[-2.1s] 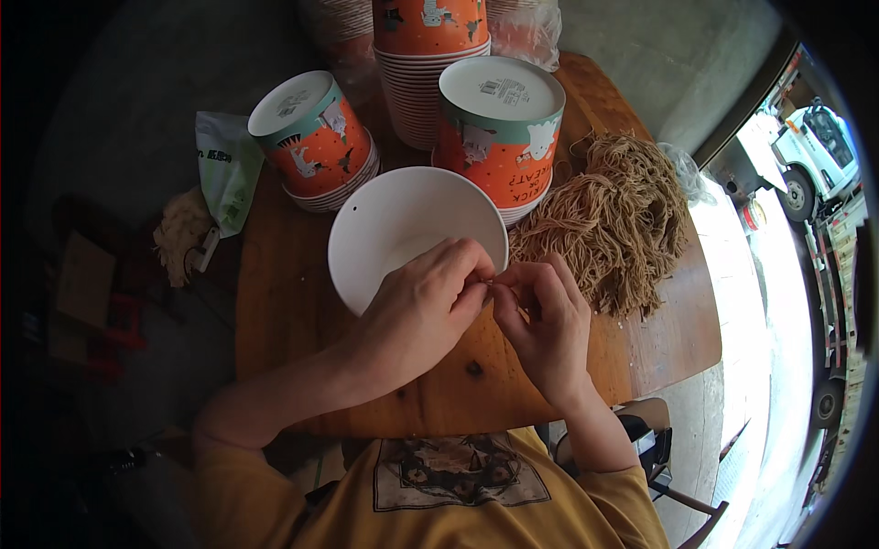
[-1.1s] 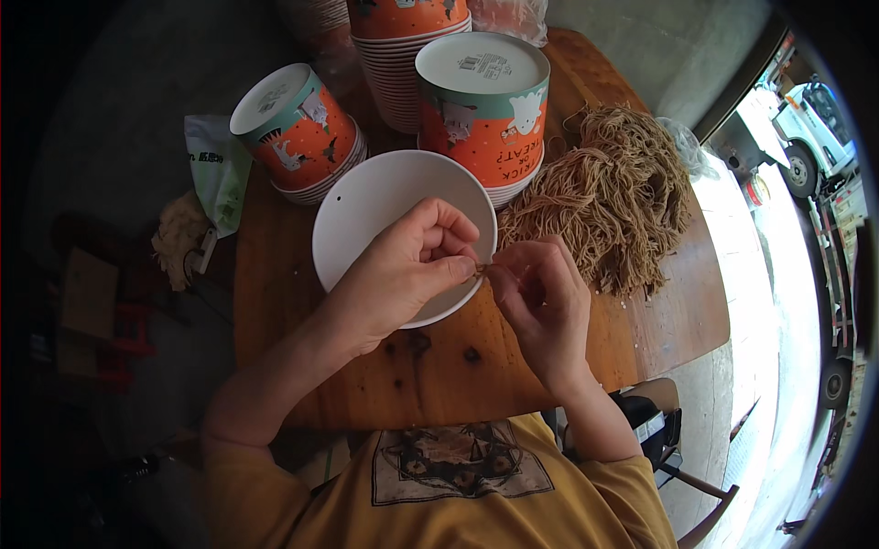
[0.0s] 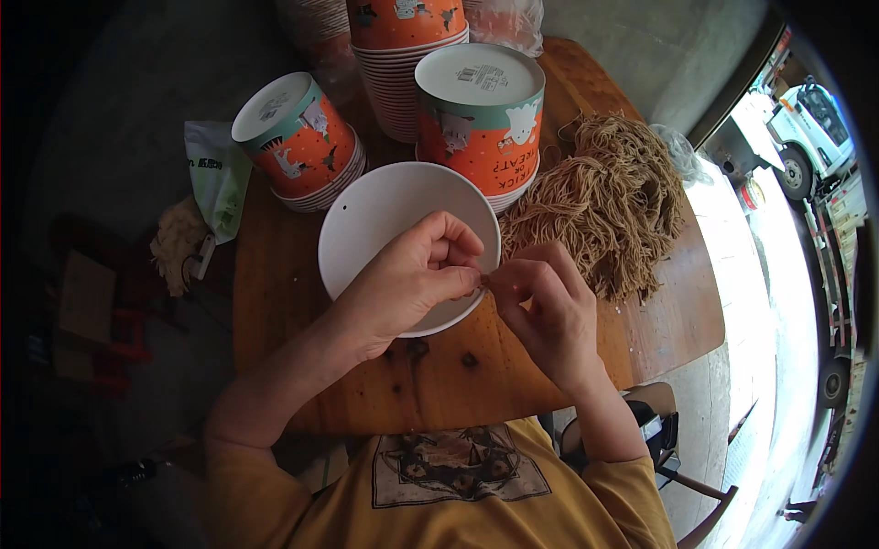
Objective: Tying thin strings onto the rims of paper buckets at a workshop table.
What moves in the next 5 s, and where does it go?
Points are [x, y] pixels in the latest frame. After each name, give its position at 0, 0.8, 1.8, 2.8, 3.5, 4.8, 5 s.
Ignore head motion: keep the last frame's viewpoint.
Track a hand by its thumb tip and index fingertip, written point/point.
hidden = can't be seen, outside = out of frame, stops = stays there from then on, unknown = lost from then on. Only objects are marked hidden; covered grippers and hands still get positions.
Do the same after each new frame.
orange paper bucket: [407, 246] [405, 255] [402, 256] [402, 258] [397, 262] [411, 266] [390, 263]
thin jute string: [483, 281] [490, 279] [491, 279] [502, 292] [499, 298] [514, 313] [491, 326]
left hand: [478, 276]/[479, 252] [484, 277]/[480, 255] [480, 285]/[473, 274] [482, 293]/[484, 284] [478, 279]/[472, 274] [459, 339]/[444, 325] [417, 355]/[408, 345]
right hand: [500, 288]/[502, 269] [506, 283]/[502, 276] [505, 277]/[501, 272] [516, 295]/[516, 285] [507, 310]/[512, 308] [542, 322]/[546, 298] [526, 326]/[525, 299]

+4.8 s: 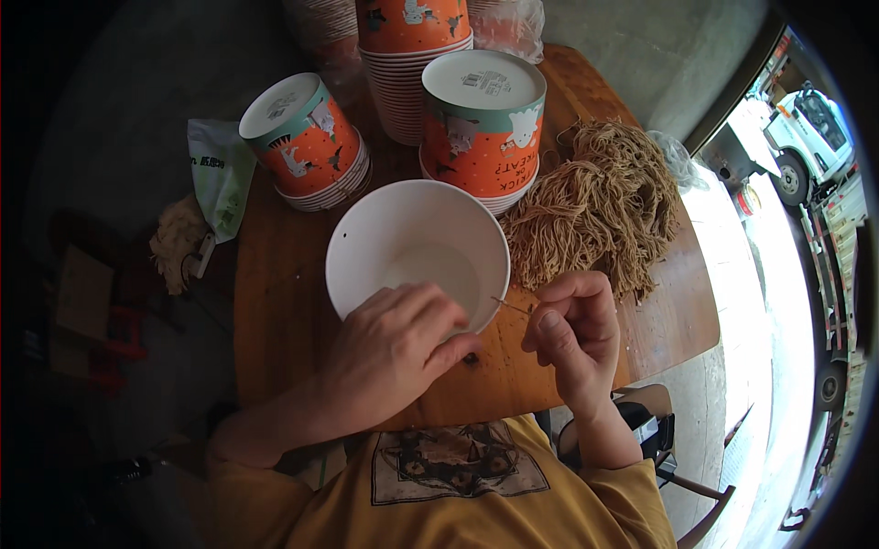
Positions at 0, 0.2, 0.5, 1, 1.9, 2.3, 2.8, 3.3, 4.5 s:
orange paper bucket: [418, 261] [397, 258] [390, 251] [393, 245] [382, 229] [384, 230] [394, 224] [398, 220] [400, 219]
thin jute string: [516, 307] [494, 319] [439, 349] [429, 319] [408, 249] [453, 228] [433, 249] [436, 230] [419, 201]
left hand: [462, 334]/[448, 320] [421, 349]/[413, 340] [440, 344]/[455, 294] [341, 309]/[352, 304] [421, 292]/[422, 260] [374, 297]/[386, 279] [409, 291]/[416, 246] [450, 332]/[454, 309] [418, 277]/[430, 243]
right hand: [543, 316]/[547, 293] [528, 319]/[527, 293] [452, 351]/[451, 331] [511, 353]/[484, 352] [617, 194]/[565, 158] [582, 220]/[541, 216] [463, 333]/[471, 322] [457, 341]/[466, 325] [462, 290]/[474, 291]

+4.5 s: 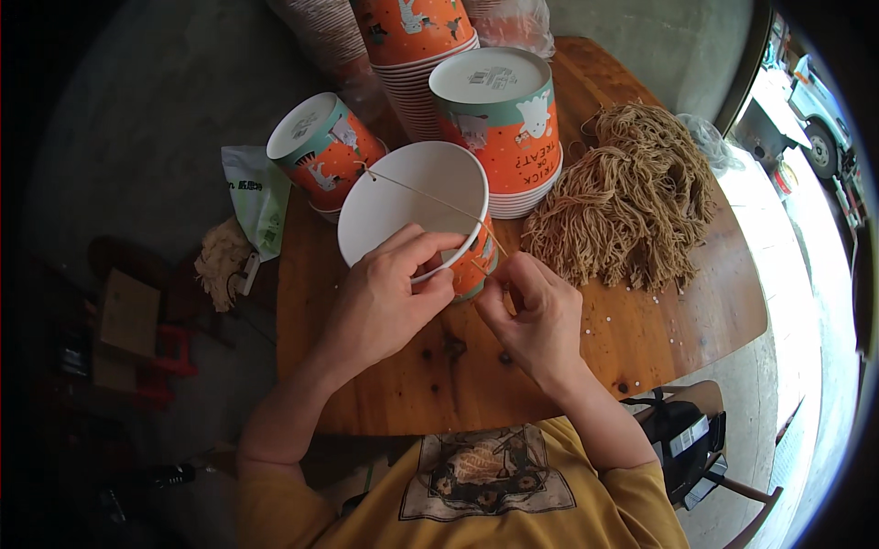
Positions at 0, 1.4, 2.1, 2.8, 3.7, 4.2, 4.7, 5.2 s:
orange paper bucket: [419, 220] [414, 219] [419, 220] [415, 217] [418, 228] [426, 232] [437, 233] [448, 232]
thin jute string: [439, 202] [472, 252] [438, 214] [405, 210] [394, 214] [397, 216] [404, 228] [419, 230]
left hand: [444, 276]/[454, 242] [470, 244]/[466, 239] [467, 274]/[482, 266] [483, 223]/[486, 226] [497, 267]/[501, 263] [513, 262]/[515, 262] [524, 260]/[523, 266] [532, 256]/[531, 261]
right hand: [491, 288]/[502, 287] [519, 278]/[521, 266] [507, 266]/[507, 255] [505, 256]/[498, 248] [493, 221]/[475, 214] [494, 225]/[487, 208] [551, 262]/[551, 237] [528, 293]/[539, 290]

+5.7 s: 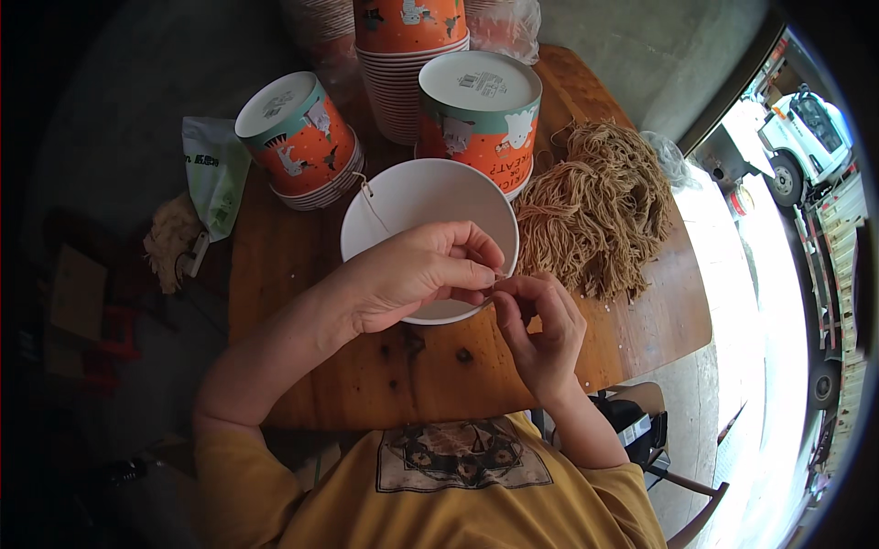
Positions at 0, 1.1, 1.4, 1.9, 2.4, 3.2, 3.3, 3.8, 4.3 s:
thin jute string: [385, 228] [390, 231] [391, 229] [407, 229] [409, 224] [424, 239] [426, 240] [412, 231] [404, 227]
left hand: [494, 270]/[499, 263] [488, 289]/[492, 244] [486, 303]/[491, 258] [467, 307]/[482, 264] [463, 297]/[484, 269] [456, 305]/[459, 292] [458, 304]/[456, 292] [470, 295]/[463, 275] [469, 295]/[470, 271]
right hand: [495, 297]/[506, 287] [509, 287]/[515, 272] [509, 306]/[517, 292] [488, 312]/[498, 296] [486, 308]/[497, 300] [477, 319]/[490, 308] [475, 319]/[490, 308] [482, 307]/[498, 304] [483, 305]/[494, 297]

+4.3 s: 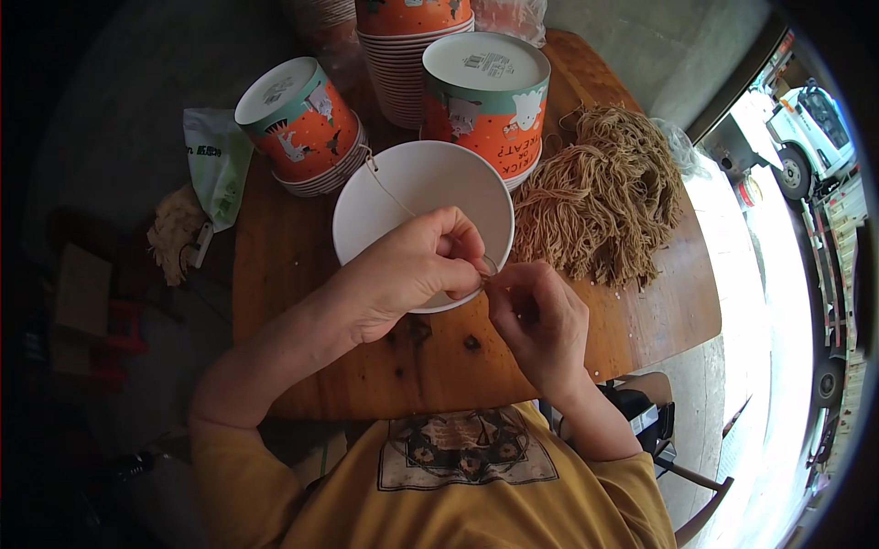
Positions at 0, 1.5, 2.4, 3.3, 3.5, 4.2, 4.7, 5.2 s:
thin jute string: [409, 211] [406, 213] [406, 213] [409, 222] [420, 224] [417, 235] [421, 229] [417, 227]
left hand: [477, 281]/[477, 256] [490, 272]/[479, 254] [486, 268]/[478, 252] [492, 272]/[491, 261] [492, 276]/[494, 261] [494, 290]/[486, 265] [487, 294]/[489, 267] [483, 293]/[487, 266]
right hand: [491, 291]/[503, 284] [506, 285]/[512, 273] [505, 279]/[506, 266] [512, 255]/[507, 252] [514, 249]/[510, 244] [528, 240]/[513, 236] [507, 273]/[505, 249] [531, 252]/[521, 247]

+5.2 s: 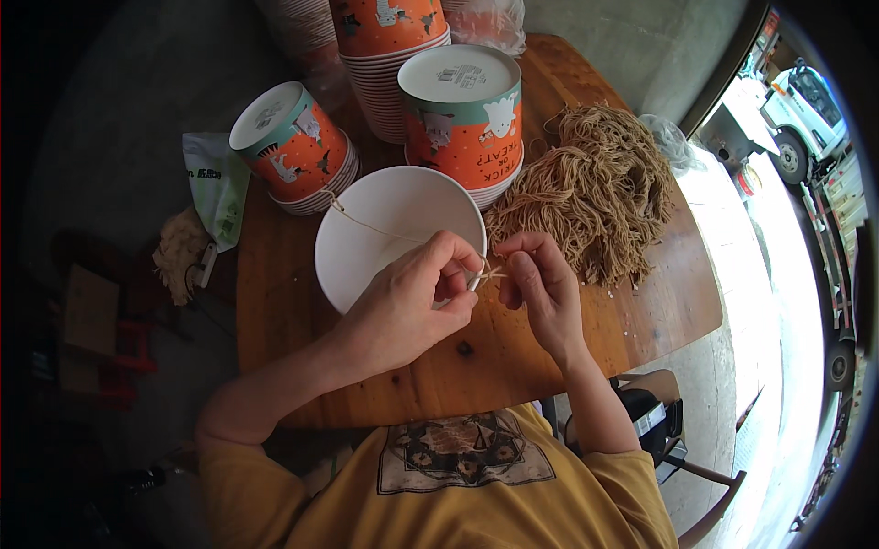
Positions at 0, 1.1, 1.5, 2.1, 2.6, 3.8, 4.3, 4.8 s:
orange paper bucket: [400, 246] [386, 234] [388, 244] [372, 254] [288, 221] [295, 142] [284, 139] [284, 139]
thin jute string: [409, 239] [477, 280] [488, 300] [465, 221] [350, 153] [309, 193] [309, 193] hidden
orange paper bucket: [461, 118] [461, 118] [461, 118] [461, 118] [461, 118] [461, 118] [452, 115] [453, 51]
left hand: [467, 299]/[470, 272] [444, 291]/[467, 257] [451, 312]/[461, 299] [401, 310]/[401, 301] [263, 127]/[274, 126] [256, 176]/[281, 165] [365, 181]/[359, 157] [408, 147]/[398, 113]
right hand: [514, 256]/[506, 252] [508, 286]/[505, 277] [487, 313]/[486, 294] [488, 282]/[468, 281] [363, 300]/[336, 196] [280, 86]/[300, 65] [436, 95]/[447, 62] [476, 36]/outside

